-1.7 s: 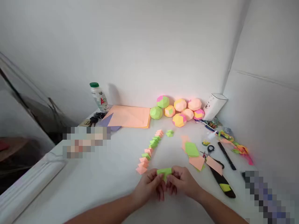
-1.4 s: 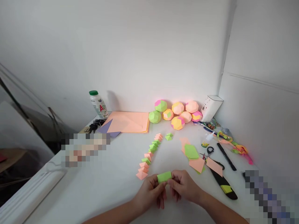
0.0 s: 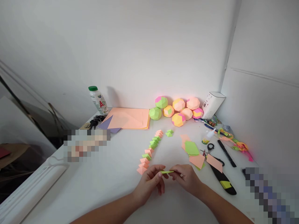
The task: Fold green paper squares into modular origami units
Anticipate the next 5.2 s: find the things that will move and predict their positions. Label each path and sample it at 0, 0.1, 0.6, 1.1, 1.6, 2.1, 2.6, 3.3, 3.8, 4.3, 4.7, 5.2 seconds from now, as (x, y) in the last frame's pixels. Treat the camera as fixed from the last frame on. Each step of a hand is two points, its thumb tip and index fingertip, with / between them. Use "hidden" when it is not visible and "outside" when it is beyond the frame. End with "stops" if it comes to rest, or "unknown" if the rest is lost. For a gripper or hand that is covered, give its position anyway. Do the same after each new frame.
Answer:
left hand: (162, 171)/(165, 169) (162, 171)/(165, 169) (165, 175)/(165, 169) (164, 168)/(163, 173) (164, 168)/(165, 175) (169, 177)/(168, 179) (168, 177)/(167, 180) (167, 174)/(166, 179) (167, 176)/(167, 181) (167, 175)/(167, 183) (168, 176)/(167, 182) (169, 178)/(165, 183)
right hand: (172, 172)/(170, 177) (171, 173)/(170, 178) (173, 174)/(167, 174) (170, 179)/(167, 170) (168, 176)/(167, 183) (169, 173)/(171, 179) (169, 173)/(169, 167) (169, 173)/(169, 167) (168, 173)/(169, 164) (167, 176)/(168, 163) (168, 180)/(166, 167) (172, 181)/(169, 171)

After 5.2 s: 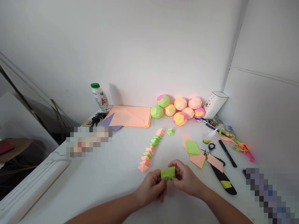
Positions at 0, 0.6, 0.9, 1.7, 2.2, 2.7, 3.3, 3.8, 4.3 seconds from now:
left hand: (170, 177)/(166, 181) (169, 174)/(165, 179) (166, 172)/(160, 173) (165, 170)/(165, 165) (168, 175)/(168, 184) (168, 175)/(171, 167) (162, 176)/(165, 164) (166, 171)/(169, 172) (163, 165)/(164, 173)
right hand: (173, 179)/(170, 170) (170, 179)/(168, 167) (171, 175)/(170, 165) (176, 173)/(170, 167) (169, 178)/(173, 177) (172, 174)/(169, 178) (172, 177)/(166, 176) (172, 179)/(164, 171) (167, 184)/(166, 184)

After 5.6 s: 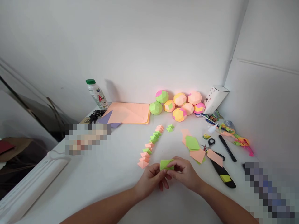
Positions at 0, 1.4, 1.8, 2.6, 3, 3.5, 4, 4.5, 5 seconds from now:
green paper square: (167, 165) (166, 166) (167, 166) (166, 166) (166, 166) (167, 171) (166, 168) (173, 160) (166, 165)
left hand: (167, 169)/(167, 175) (169, 170)/(167, 174) (170, 171)/(168, 176) (168, 168)/(165, 175) (167, 169)/(165, 175) (170, 172)/(165, 177) (169, 171)/(165, 176) (166, 167)/(162, 173) (166, 166)/(155, 166)
right hand: (168, 171)/(168, 171) (171, 170)/(169, 170) (170, 171)/(169, 170) (168, 172)/(167, 166) (167, 171)/(172, 175) (172, 176)/(177, 178) (169, 176)/(169, 181) (178, 168)/(181, 170) (175, 170)/(174, 163)

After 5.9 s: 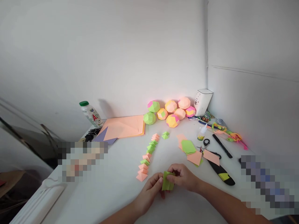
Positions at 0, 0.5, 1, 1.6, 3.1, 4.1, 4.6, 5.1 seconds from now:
left hand: (164, 177)/(167, 186) (163, 178)/(163, 171) (164, 180)/(169, 172) (165, 180)/(172, 176) (166, 179)/(166, 178) (164, 177)/(162, 185) (164, 177)/(162, 184) (161, 174)/(158, 180)
right hand: (166, 178)/(170, 179) (166, 177)/(172, 180) (167, 176)/(168, 180) (166, 177)/(168, 176) (166, 178)/(164, 177) (167, 176)/(168, 181) stops

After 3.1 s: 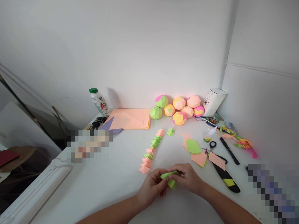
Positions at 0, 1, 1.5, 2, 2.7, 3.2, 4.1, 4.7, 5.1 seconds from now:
green paper square: (170, 178) (173, 182) (173, 183) (173, 181) (171, 185) (170, 179) (168, 178) (168, 177) (169, 180)
left hand: (170, 176)/(169, 175) (168, 175)/(165, 181) (168, 174)/(166, 181) (165, 171)/(161, 177) (169, 178)/(164, 182) (164, 168)/(162, 173) (167, 179)/(169, 174) (166, 177)/(168, 169) (169, 178)/(174, 180)
right hand: (170, 176)/(168, 174) (171, 174)/(171, 179) (171, 175)/(171, 179) (171, 173)/(172, 178) (175, 179)/(174, 180) (172, 172)/(174, 176) (169, 178)/(169, 176) (171, 176)/(174, 177) (172, 174)/(177, 173)

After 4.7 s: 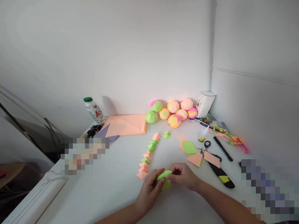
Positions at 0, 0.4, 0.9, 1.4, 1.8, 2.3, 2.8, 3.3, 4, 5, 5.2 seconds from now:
green paper square: (165, 179) (166, 182) (166, 183) (166, 183) (166, 184) (166, 184) (166, 183) (165, 184) (167, 187) stops
left hand: (163, 179)/(165, 171) (166, 180)/(171, 181) (166, 180)/(170, 175) (166, 180)/(171, 176) (165, 180)/(171, 177) (165, 181)/(170, 177) (165, 179)/(169, 179) (165, 178)/(163, 184) (165, 179)/(165, 189) (166, 180)/(163, 185) (166, 184)/(162, 188)
right hand: (168, 178)/(170, 178) (168, 176)/(173, 174) (168, 177)/(170, 177) (167, 178)/(169, 177) (168, 179)/(171, 177) (169, 178)/(172, 176) (171, 168)/(172, 175) (167, 177)/(166, 180) (167, 178)/(168, 182) (166, 182)/(166, 184) (169, 185)/(169, 186)

